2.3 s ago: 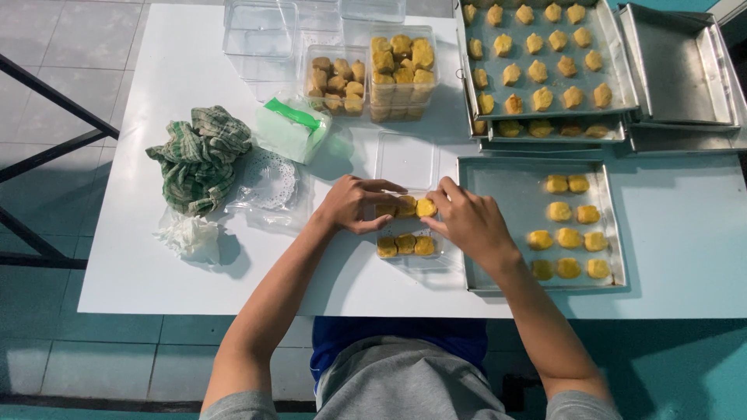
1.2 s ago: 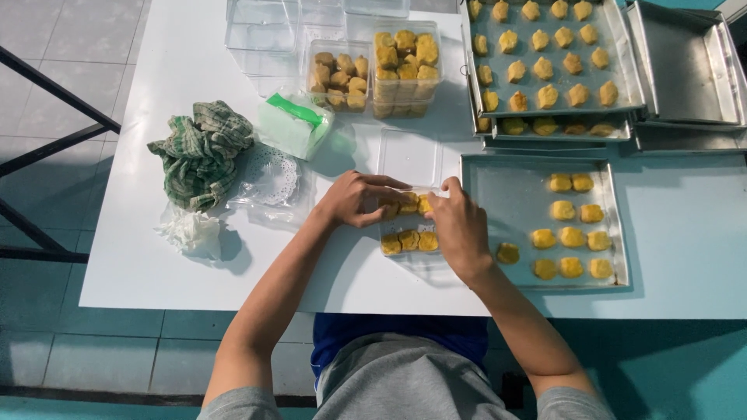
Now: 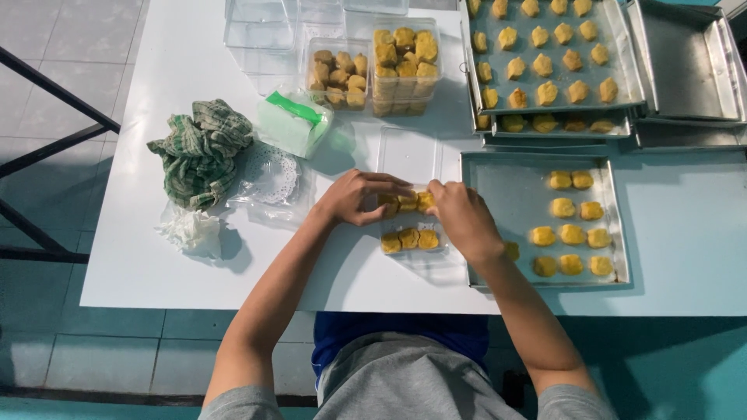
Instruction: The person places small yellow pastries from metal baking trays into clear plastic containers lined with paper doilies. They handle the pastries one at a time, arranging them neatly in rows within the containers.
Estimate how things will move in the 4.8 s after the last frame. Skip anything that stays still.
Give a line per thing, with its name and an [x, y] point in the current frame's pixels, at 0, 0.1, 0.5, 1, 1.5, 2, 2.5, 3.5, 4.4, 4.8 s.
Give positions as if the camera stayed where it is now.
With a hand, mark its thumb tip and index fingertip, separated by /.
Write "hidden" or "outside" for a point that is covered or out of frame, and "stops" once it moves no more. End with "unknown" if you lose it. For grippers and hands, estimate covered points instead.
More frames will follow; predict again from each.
small yellow pastry: [510, 251] [510, 251] [510, 251] [510, 251] [510, 251] [510, 251] [510, 251] [509, 249] [416, 232] [393, 239]
left hand: [391, 208]/[412, 194] [390, 210]/[412, 191] [390, 213]/[412, 185] [391, 212]/[410, 182] stops
right hand: [429, 210]/[434, 199] [434, 217]/[440, 190] [431, 211]/[429, 194] [426, 217]/[421, 193] [410, 225]/[404, 204] [409, 225]/[403, 202] [410, 227]/[403, 202] [500, 255]/[518, 247] [418, 249]/[414, 221] [389, 255]/[392, 231]

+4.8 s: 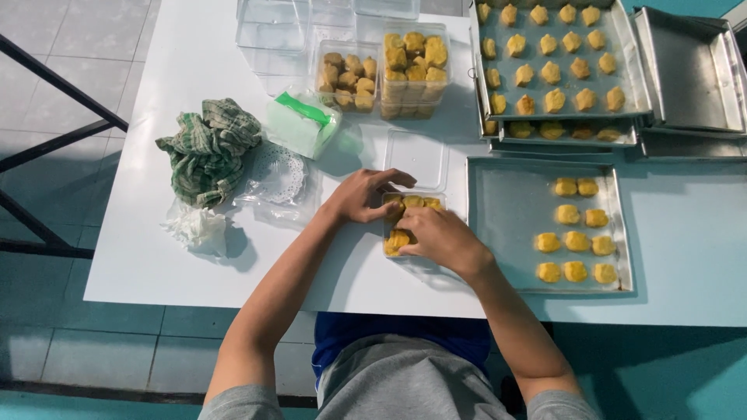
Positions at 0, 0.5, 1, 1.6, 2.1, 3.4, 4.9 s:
small yellow pastry: [549, 272] [549, 272] [549, 272] [549, 272] [549, 272] [553, 271] [411, 236]
left hand: [400, 205]/[413, 181] [400, 206]/[412, 182] [399, 207]/[413, 183] [403, 207]/[410, 187] [388, 188]/[412, 180] stops
right hand: [395, 254]/[398, 231] [402, 254]/[393, 238] [404, 255]/[395, 237] [446, 235]/[439, 222] [569, 256]/[574, 238] [549, 282]/[549, 262] [407, 245]/[420, 230]

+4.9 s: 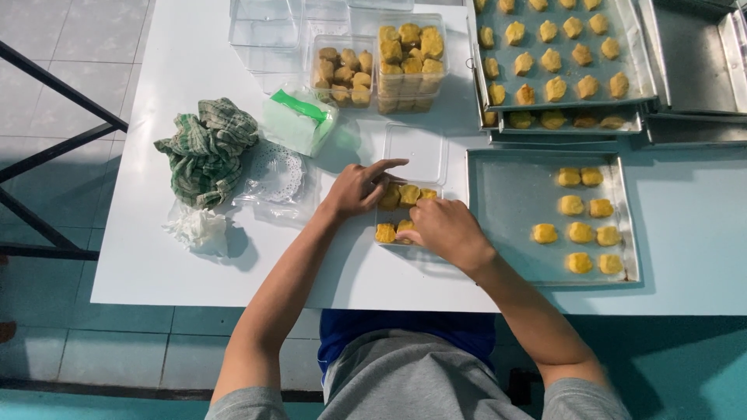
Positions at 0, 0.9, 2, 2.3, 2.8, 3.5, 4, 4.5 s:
right hand: [403, 238]/[416, 222] [410, 246]/[415, 225] [422, 235]/[428, 217] [416, 245]/[419, 221] [407, 243]/[419, 222] [417, 236]/[415, 219] [414, 246]/[413, 221] [413, 246]/[415, 229]

